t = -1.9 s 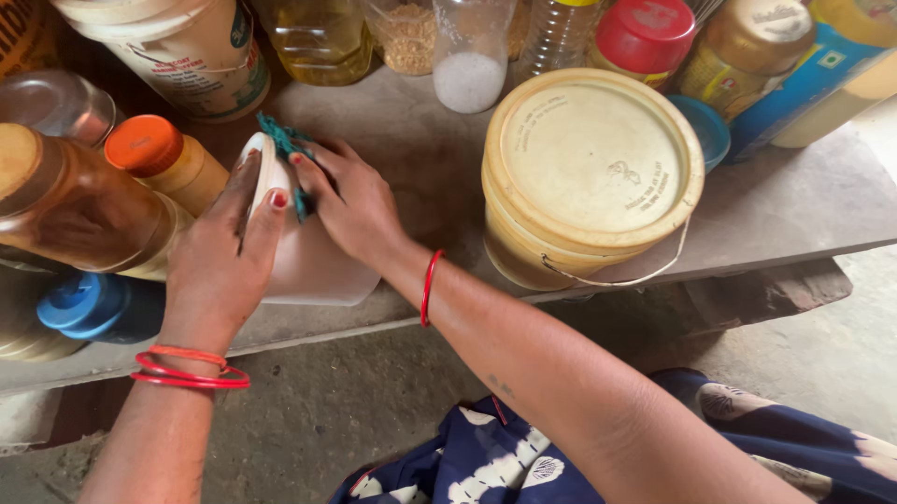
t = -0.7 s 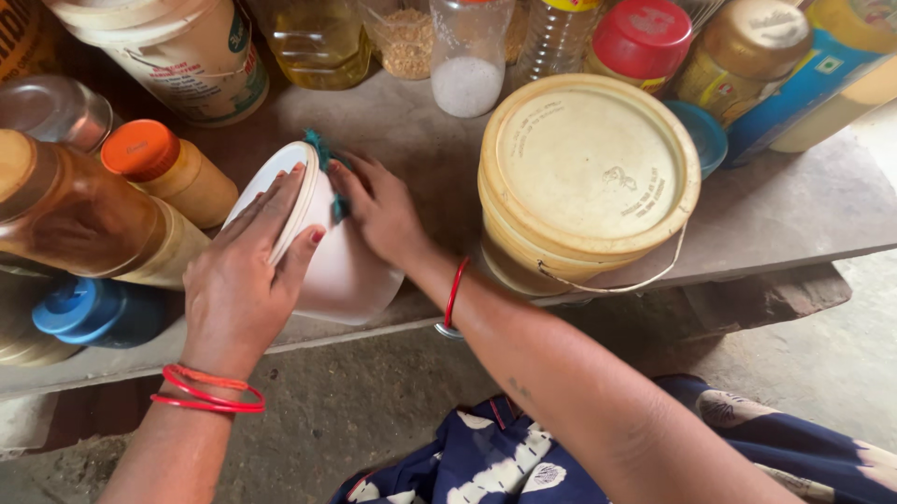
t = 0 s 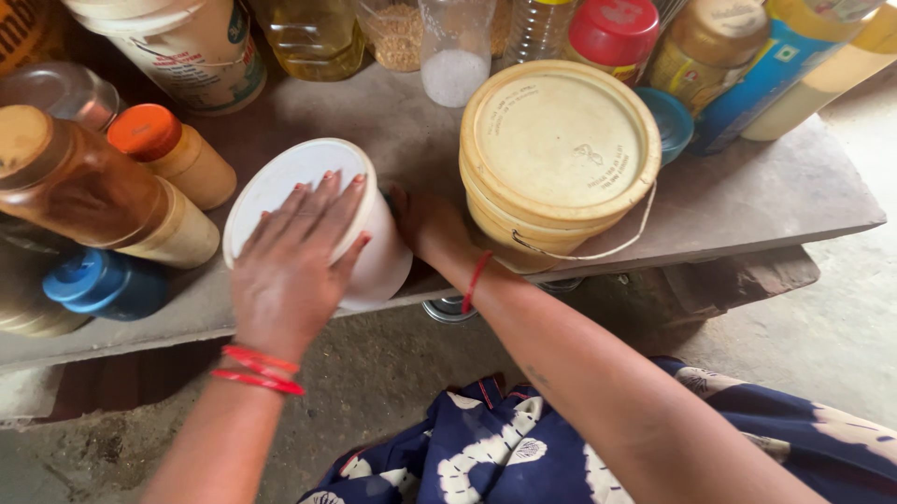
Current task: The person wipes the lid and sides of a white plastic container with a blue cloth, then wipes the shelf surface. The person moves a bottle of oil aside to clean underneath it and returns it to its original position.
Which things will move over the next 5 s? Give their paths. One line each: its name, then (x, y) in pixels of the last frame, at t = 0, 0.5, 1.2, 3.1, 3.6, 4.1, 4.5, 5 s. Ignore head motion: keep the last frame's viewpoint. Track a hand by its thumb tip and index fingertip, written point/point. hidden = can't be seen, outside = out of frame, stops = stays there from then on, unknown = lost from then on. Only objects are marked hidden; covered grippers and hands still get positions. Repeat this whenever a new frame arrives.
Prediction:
plain white lidded plastic tub: (322, 227) (325, 211) (313, 215) (580, 51) (646, 64) stops
blue-green cloth: (352, 164) (370, 160) (329, 165) outside outside outside (130, 11) (135, 12)
cream lidded bucket with green printed label: (182, 49) (182, 49) (182, 49) (182, 49) (182, 49) (182, 49) (145, 16) (155, 22)
left hand: (369, 236)/(362, 180) (281, 215)/(239, 165) (259, 226)/(256, 222) (566, 36)/outside outside (157, 41)/(149, 20) (128, 47)/(109, 15) (123, 58)/(109, 31)
right hand: (393, 188)/(401, 214) (402, 197)/(372, 161) (366, 203)/(338, 171) outside outside (224, 34)/outside (167, 44)/outside (173, 25)/outside

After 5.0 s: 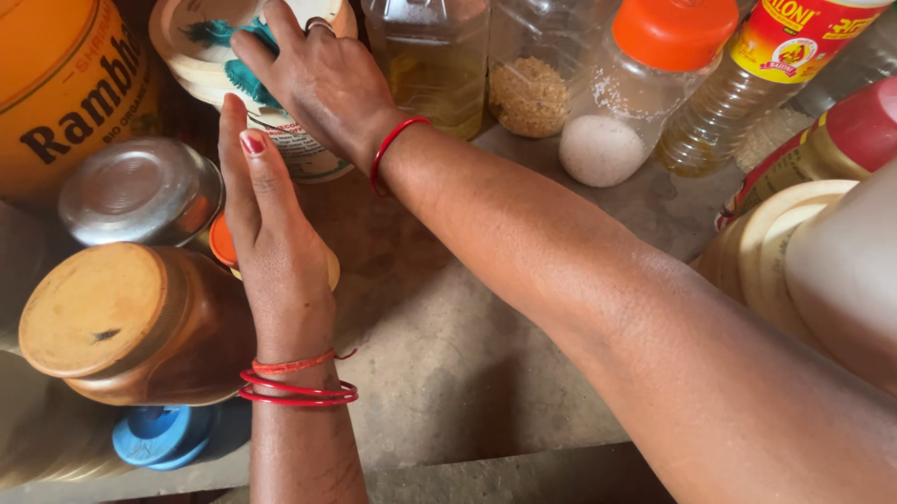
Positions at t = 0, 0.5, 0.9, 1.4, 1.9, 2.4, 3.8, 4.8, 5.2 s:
blue-green cloth: (247, 63) (279, 94) (348, 147) (465, 329) (443, 278) (394, 208) (578, 230) (365, 270) (608, 204)
cream lidded bucket with green printed label: (269, 77) (288, 99) (343, 148) (463, 274) (460, 278) (452, 282) (469, 277) (464, 297) (454, 293)
left hand: (254, 147)/(231, 100) (253, 149)/(233, 108) (291, 149)/(236, 117) (346, 186)/(295, 159) (297, 225)/(320, 197) (346, 231)/(325, 203) (359, 258)/(295, 237) (321, 251)/(338, 225) (332, 256)/(331, 221)
right hand: (285, 78)/(248, 31) (310, 99)/(286, 72) (361, 148)/(363, 119) (498, 355)/(483, 334) (416, 359)/(387, 305) (432, 276)/(389, 235) (601, 218)/(586, 201) (402, 303)/(368, 289) (490, 215)/(490, 216)

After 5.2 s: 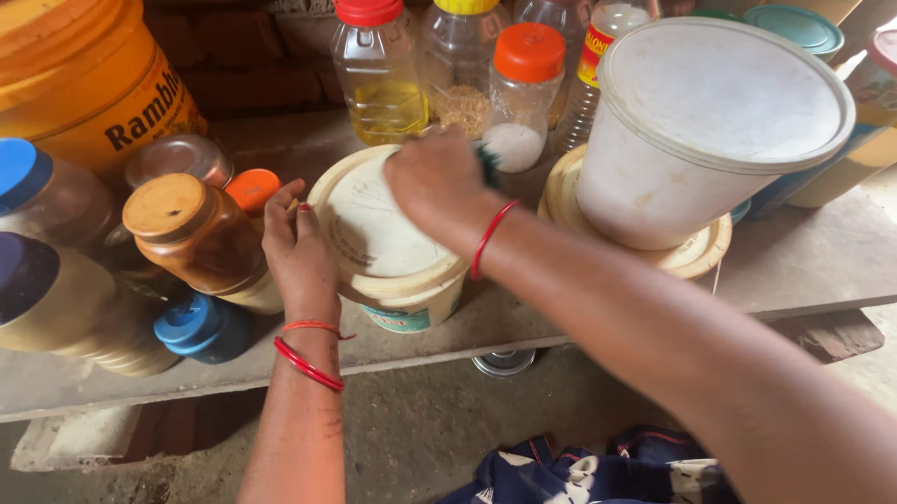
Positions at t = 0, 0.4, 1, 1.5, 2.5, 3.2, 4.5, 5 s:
blue-green cloth: (485, 165) (386, 216) (422, 174) (409, 241) (423, 168) (442, 109) (412, 201) (338, 225)
right hand: (406, 175)/(410, 179) (393, 216)/(387, 184) (446, 162)/(439, 156) (421, 236)/(386, 215) (446, 147)/(420, 148) (474, 101)/(472, 87) (410, 181)/(394, 166) (364, 243)/(332, 231)

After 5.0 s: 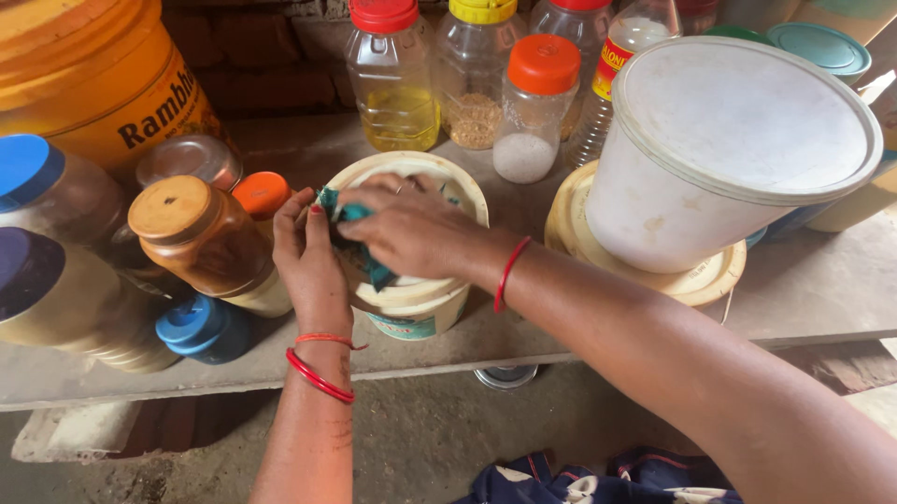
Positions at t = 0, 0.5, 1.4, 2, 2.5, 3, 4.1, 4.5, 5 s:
blue-green cloth: (353, 230) (442, 196) (426, 202) (441, 264) (347, 229) (421, 165) (407, 164) (383, 203) (434, 265)
left hand: (312, 210)/(312, 195) (323, 215)/(314, 195) (301, 209)/(312, 194) (309, 213)/(312, 195) (282, 209)/(308, 194) (323, 213)/(319, 192) (320, 213)/(326, 195) (290, 210)/(322, 194) (331, 212)/(327, 199)
right hand: (378, 248)/(346, 235) (450, 200)/(455, 193) (356, 211)/(347, 194) (438, 274)/(425, 271) (353, 228)/(336, 224) (433, 168)/(422, 160) (429, 167)/(418, 147) (362, 213)/(345, 196) (441, 256)/(440, 258)

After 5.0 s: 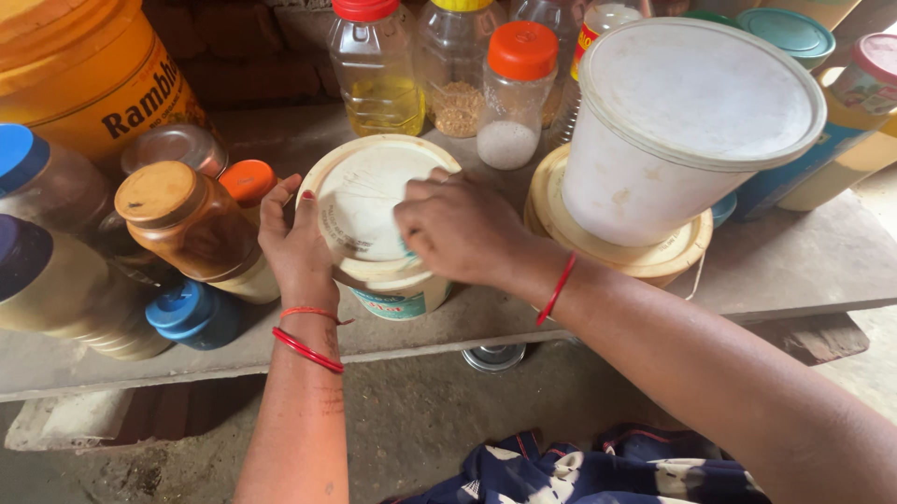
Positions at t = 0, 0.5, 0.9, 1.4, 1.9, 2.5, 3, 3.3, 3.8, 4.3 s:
blue-green cloth: (408, 244) (429, 180) (394, 133) (404, 151) (434, 197) (385, 151) (392, 160) (407, 164) (398, 167) (353, 157)
cream lidded bucket with green printed label: (384, 227) (383, 220) (387, 218) (375, 225) (389, 231) (393, 234) (361, 227) (366, 224) (366, 233) (368, 241)
left hand: (306, 194)/(302, 182) (315, 198)/(303, 178) (317, 200)/(305, 181) (310, 179)/(289, 167) (334, 212)/(314, 171) (338, 218)/(319, 171) (308, 183)/(292, 137) (327, 207)/(280, 171) (316, 213)/(292, 172) (319, 218)/(299, 180)
right hand: (414, 234)/(414, 237) (437, 200)/(433, 152) (388, 142)/(388, 121) (403, 158)/(404, 134) (444, 213)/(450, 157) (394, 157)/(384, 132) (407, 172)/(400, 136) (420, 181)/(416, 137) (412, 178)/(406, 137) (368, 163)/(345, 143)

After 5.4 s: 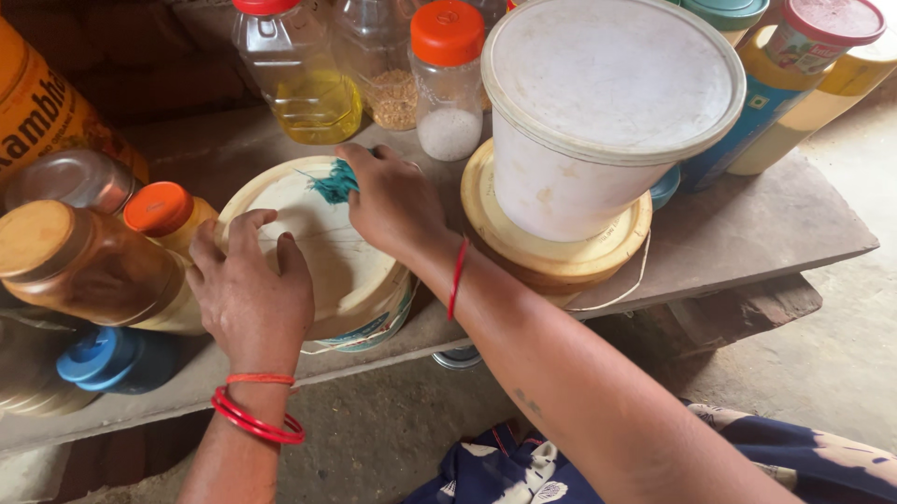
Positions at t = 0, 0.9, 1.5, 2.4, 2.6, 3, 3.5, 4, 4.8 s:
blue-green cloth: (336, 182) (301, 191) (322, 187) (334, 184) (345, 193) (336, 178) (308, 165) (290, 233) (308, 229)
cream lidded bucket with green printed label: (317, 255) (286, 259) (298, 248) (310, 255) (305, 255) (316, 249) (309, 247) (309, 245) (313, 240)
left hand: (285, 243)/(264, 214) (220, 223)/(177, 161) (221, 243)/(195, 213) (223, 212)/(193, 191) (225, 215)/(195, 194) (244, 230)/(218, 198) (228, 238)/(204, 200) (194, 230)/(187, 210) (208, 239)/(167, 213)
right hand: (356, 192)/(341, 151) (315, 205)/(321, 160) (336, 197)/(330, 146) (347, 187)/(339, 148) (365, 203)/(360, 149) (352, 185)/(337, 145) (316, 165)/(290, 124) (289, 272)/(252, 257) (333, 240)/(301, 226)

